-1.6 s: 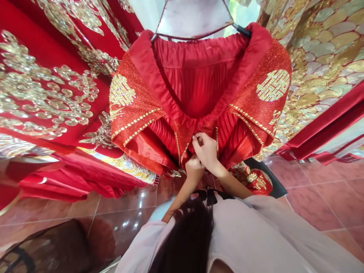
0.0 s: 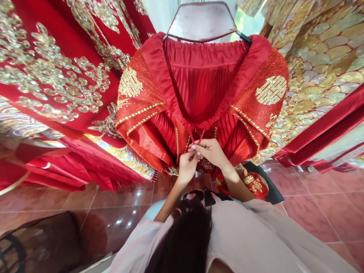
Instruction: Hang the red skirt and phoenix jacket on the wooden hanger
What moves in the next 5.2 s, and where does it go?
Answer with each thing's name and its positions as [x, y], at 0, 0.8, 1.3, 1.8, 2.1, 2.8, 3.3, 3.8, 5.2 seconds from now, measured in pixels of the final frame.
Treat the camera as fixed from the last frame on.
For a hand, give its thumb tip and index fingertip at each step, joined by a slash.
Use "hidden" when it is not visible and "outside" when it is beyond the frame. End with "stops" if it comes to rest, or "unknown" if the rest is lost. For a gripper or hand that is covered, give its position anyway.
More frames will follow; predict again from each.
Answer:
red pleated skirt: [201, 115] [201, 116] [199, 114] [201, 116] [201, 116] [200, 116] [202, 122] [202, 125] [200, 123]
left hand: [201, 151]/[203, 156] [194, 135]/[200, 133] [194, 133]/[193, 131] [173, 140]/[176, 143] [140, 145]/[147, 148] [193, 132]/[188, 135] [139, 94]/[131, 87] [199, 108]/[200, 111] [202, 57]/[195, 67]
right hand: [194, 145]/[191, 150] [194, 145]/[194, 153] [194, 145]/[193, 152] [193, 145]/[191, 151] [198, 142]/[197, 149] [210, 137]/[208, 134] [243, 102]/[244, 104] [219, 100]/[214, 103] [205, 62]/[201, 64]

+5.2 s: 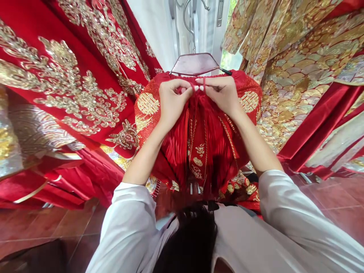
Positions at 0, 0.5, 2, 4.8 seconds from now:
red pleated skirt: [198, 133] [198, 133] [198, 134] [198, 121]
red jacket with gold phoenix embroidery: [240, 190] [240, 190] [240, 190] [249, 184]
left hand: [196, 84]/[191, 91] [197, 99]/[197, 101] [185, 103]/[182, 108] [231, 177]/[233, 176]
right hand: [199, 87]/[196, 89] [198, 95]/[196, 100] [208, 91]/[214, 96] [240, 167]/[240, 169]

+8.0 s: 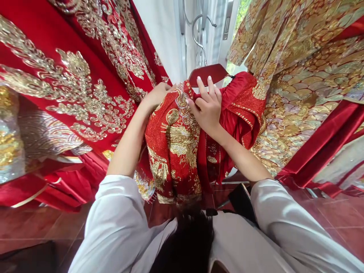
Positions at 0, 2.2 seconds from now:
left hand: [184, 89]/[176, 101] [205, 80]/[198, 81]

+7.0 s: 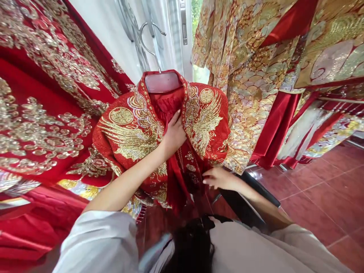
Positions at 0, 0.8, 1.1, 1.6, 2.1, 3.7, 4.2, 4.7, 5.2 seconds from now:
red jacket with gold phoenix embroidery: [162, 133] [173, 135] [177, 134] [184, 136] [176, 139] [181, 131] [177, 126] [180, 129] [179, 129]
left hand: [187, 132]/[193, 128] [215, 110]/[209, 95] [216, 113]/[214, 95] [163, 83]/[161, 70] [145, 93]/[134, 105] [182, 184]/[184, 179] [186, 180]/[183, 178] [163, 191]/[165, 193] [179, 199]/[175, 194]
right hand: [206, 179]/[202, 175] [234, 120]/[241, 122] [246, 135]/[244, 131] [247, 148]/[252, 150] [179, 89]/[185, 87] [192, 173]/[187, 159] [180, 166]/[180, 153] [208, 178]/[212, 176] [204, 189]/[205, 183]

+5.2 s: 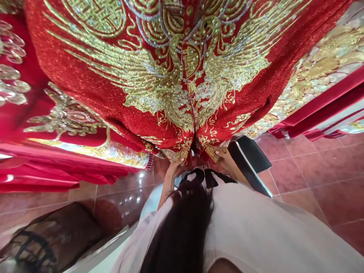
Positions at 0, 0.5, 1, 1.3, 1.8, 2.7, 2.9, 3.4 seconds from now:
left hand: [185, 158]/[181, 154] [194, 149]/[191, 145] [195, 147]/[193, 145] [195, 148]/[192, 145] [195, 146]/[187, 141] [197, 148]/[190, 143] [196, 149]/[188, 144] [198, 151]/[194, 147]
right hand: [213, 154]/[214, 147] [202, 151]/[205, 143] stops

